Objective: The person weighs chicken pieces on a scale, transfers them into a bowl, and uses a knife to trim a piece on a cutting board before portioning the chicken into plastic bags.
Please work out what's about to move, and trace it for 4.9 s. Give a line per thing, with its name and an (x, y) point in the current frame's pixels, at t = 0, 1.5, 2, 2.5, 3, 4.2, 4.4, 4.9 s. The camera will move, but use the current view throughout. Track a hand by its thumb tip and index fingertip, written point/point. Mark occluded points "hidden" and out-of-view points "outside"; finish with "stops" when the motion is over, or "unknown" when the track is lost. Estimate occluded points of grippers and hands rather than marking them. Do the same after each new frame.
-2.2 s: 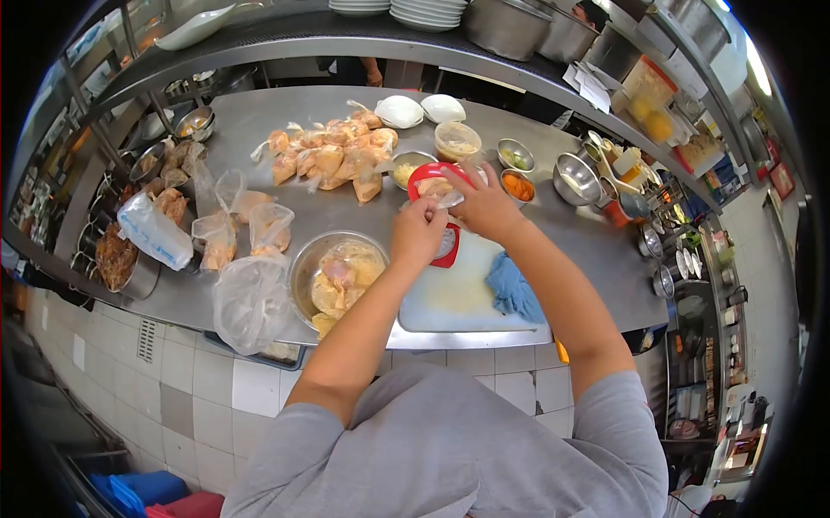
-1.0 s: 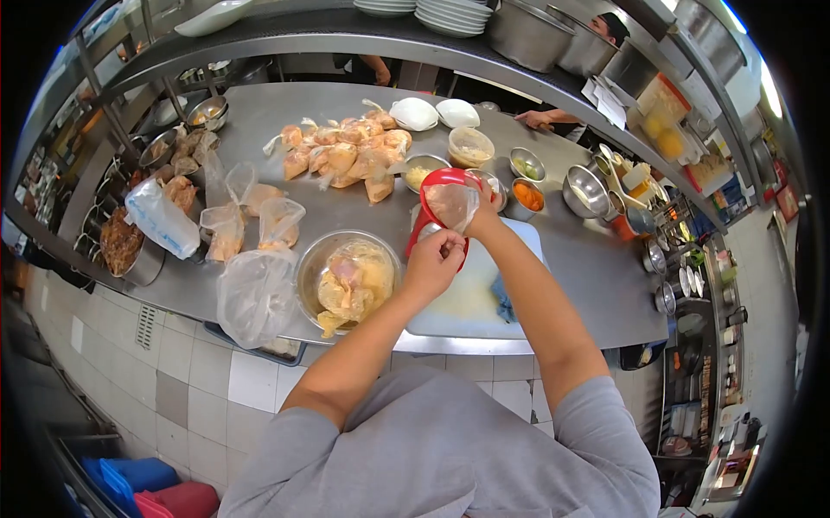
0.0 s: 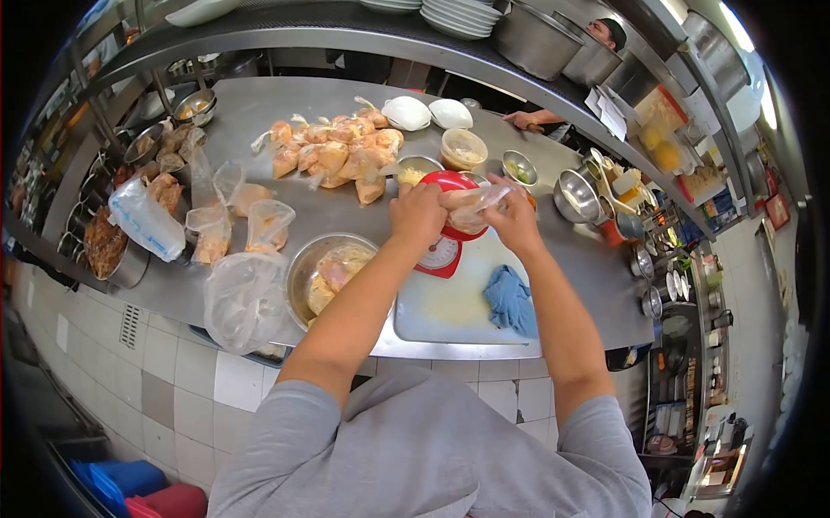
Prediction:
clear plastic bag of chicken: (469, 207) (457, 209) (477, 211) (460, 199) (456, 189) (480, 211) (464, 204) (514, 269)
left hand: (439, 206)/(437, 194) (452, 205)/(449, 198) (495, 221)/(482, 215) (464, 167)/(460, 173) (458, 143)/(459, 153) (467, 222)/(483, 196) (469, 219)/(472, 196) (521, 276)/(507, 275)
right hand: (481, 206)/(483, 188) (507, 286)/(507, 279) (512, 307)/(506, 304) (511, 312)/(504, 313) (510, 311)/(503, 310) (502, 237)/(492, 250) (473, 207)/(472, 215) (532, 237)/(528, 243)

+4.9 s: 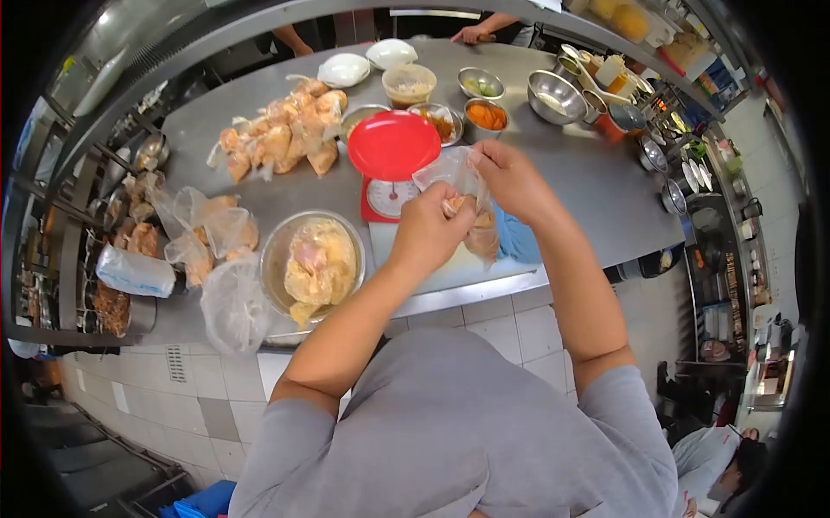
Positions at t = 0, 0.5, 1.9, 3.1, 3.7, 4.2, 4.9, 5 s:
clear plastic bag of chicken: (464, 197) (455, 230) (428, 241) (401, 107) (391, 148) stops
knife with orange handle: (555, 252) (555, 252) (555, 252) hidden (542, 220) (547, 241) (480, 275) (481, 275)
small raw chicken piece: hidden hidden hidden hidden (363, 241) (427, 275) (427, 263) (427, 258)
left hand: (469, 203)/(457, 205) (446, 248)/(446, 244) (436, 243)/(436, 230) (373, 96)/(367, 84) (381, 249)/(365, 225) (417, 279)/(398, 250) (417, 258)/(412, 258) (412, 262)/(405, 260)
right hand: (470, 154)/(470, 162) (458, 225)/(461, 227) (470, 260)/(483, 238) (415, 64)/(408, 70) (546, 224)/(552, 207) (561, 266)/(569, 244) (532, 319)/(529, 289) (531, 319)/(527, 289)

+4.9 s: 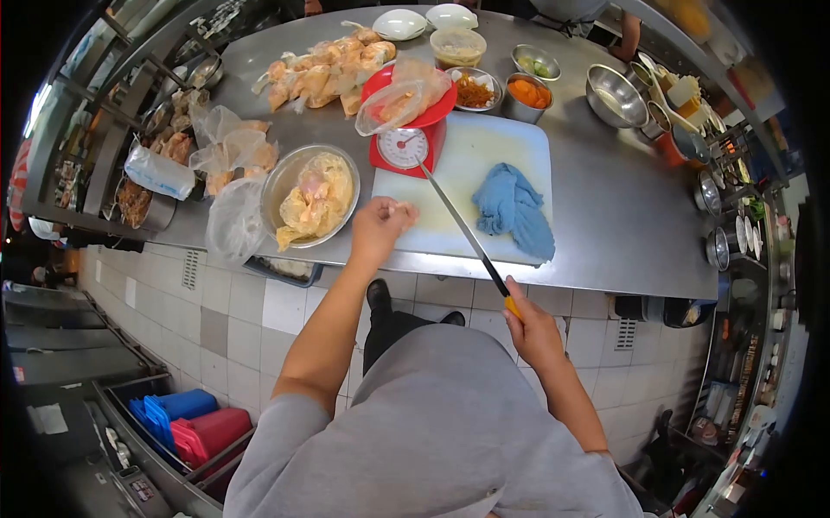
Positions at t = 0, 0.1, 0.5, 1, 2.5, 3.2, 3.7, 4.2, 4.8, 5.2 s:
knife with orange handle: (480, 253) (480, 252) (470, 255) (457, 259) (426, 255) (426, 262) (448, 268) (581, 279) (565, 202) (568, 209)
small raw chicken piece: (403, 214) (408, 210) (408, 216) (408, 223) (403, 218) (403, 218) (403, 218) (403, 218) (397, 222) (247, 206)
small raw chicken trimming: hidden hidden hidden hidden (388, 236) (390, 234) (373, 131) hidden hidden hidden
left hand: (403, 209)/(400, 209) (399, 213)/(394, 210) (403, 216)/(399, 206) (401, 228)/(398, 216) (391, 232)/(388, 219) (390, 238)/(388, 230) (383, 136)/(376, 124) (374, 123)/(375, 114) (399, 226)/(400, 219) (253, 215)/(254, 201)

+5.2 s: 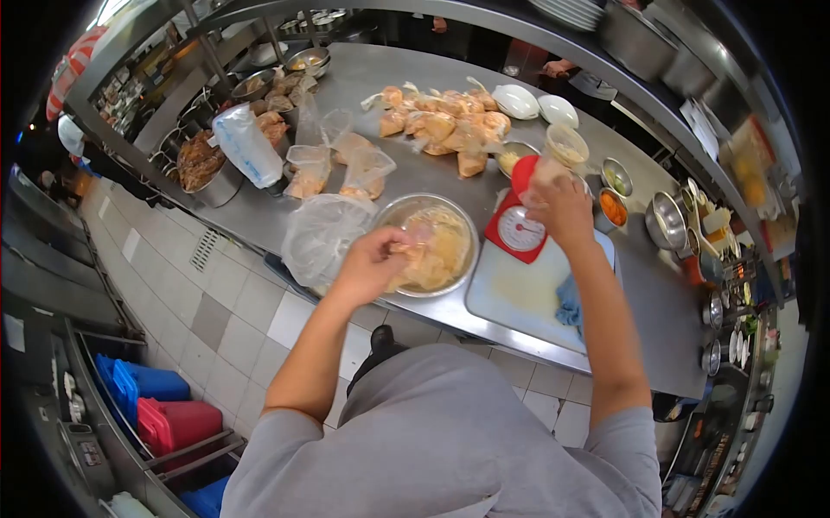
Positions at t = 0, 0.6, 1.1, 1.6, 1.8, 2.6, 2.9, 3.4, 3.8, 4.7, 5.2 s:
clear plastic bag of chicken: (545, 181) (438, 149) (391, 165) (427, 171) stops
clear plastic bag of chicken: (367, 172) (367, 172) (367, 172) (526, 142) (553, 167) (558, 168) (569, 175) (572, 173) (578, 169) (391, 138) (342, 165)
knife with orange handle: (615, 311) (616, 321) (618, 328) stops
small raw chicken piece: (405, 246) (268, 247) (266, 263) (305, 262) (318, 265) (372, 226) (596, 129) hidden hidden hidden hidden
left hand: (406, 257)/(413, 243) (266, 255)/(269, 242) (264, 268)/(267, 256) (305, 264)/(307, 257) (321, 266)/(323, 260) (375, 225)/(374, 219) (587, 120)/(587, 125) (574, 125)/(578, 121) (577, 98)/(568, 65) (397, 112)/(389, 108) (434, 165)/(435, 156)
right hand: (539, 204)/(543, 166) (427, 94)/(433, 93) (375, 137)/(371, 130) (541, 92)/(545, 100) (563, 124)/(571, 134) (581, 130)/(605, 132) (591, 143)/(593, 146) (608, 145)/(609, 153) (613, 226)/(614, 226) (538, 296)/(542, 297) (538, 296)/(541, 295)

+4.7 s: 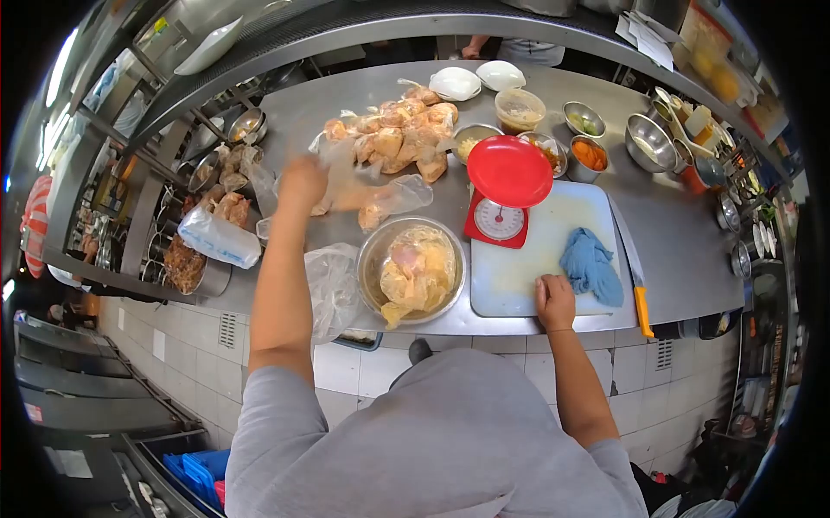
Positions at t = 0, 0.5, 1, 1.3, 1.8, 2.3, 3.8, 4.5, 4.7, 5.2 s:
clear plastic bag of chicken: (340, 181) (308, 222) stops
large raw chicken piece with skin: (405, 263) (405, 263) (406, 262) (381, 248) (402, 250) (410, 255) (397, 256) (388, 253) (396, 256) (344, 238)
left hand: (331, 159)/(323, 157) (393, 187)/(392, 178) (398, 281)/(394, 270) (369, 253)/(369, 247) (410, 286)/(411, 267) (402, 253)/(403, 239) (399, 257)/(399, 248) (380, 244)/(384, 228) (396, 263)/(392, 243) (350, 217)/(349, 229)

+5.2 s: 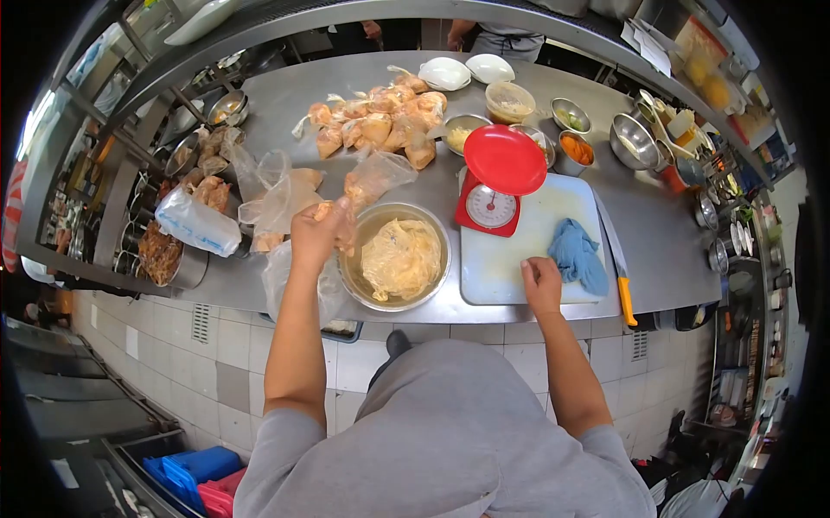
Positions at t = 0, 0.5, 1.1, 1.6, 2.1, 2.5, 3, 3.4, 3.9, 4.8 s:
large raw chicken piece with skin: (336, 221) (383, 232) (355, 224) (365, 247) (380, 249) (408, 259) (517, 302) (471, 300) (376, 277) (380, 265)
left hand: (345, 199)/(343, 212) (375, 216)/(379, 217) (327, 190)/(346, 193) (367, 231)/(382, 229) (362, 237)/(383, 232) (392, 248)/(408, 239) (504, 290)/(518, 281) (477, 303)/(466, 272) (371, 284)/(365, 256) (356, 260)/(364, 242)
right hand: (522, 262)/(527, 259) (392, 235)/(390, 232) (366, 262)/(366, 255) (371, 233)/(373, 231) (387, 228)/(388, 226) (438, 241)/(446, 234) (529, 323)/(531, 315) (498, 344)/(496, 329) (383, 275)/(395, 286) (392, 254)/(409, 242)

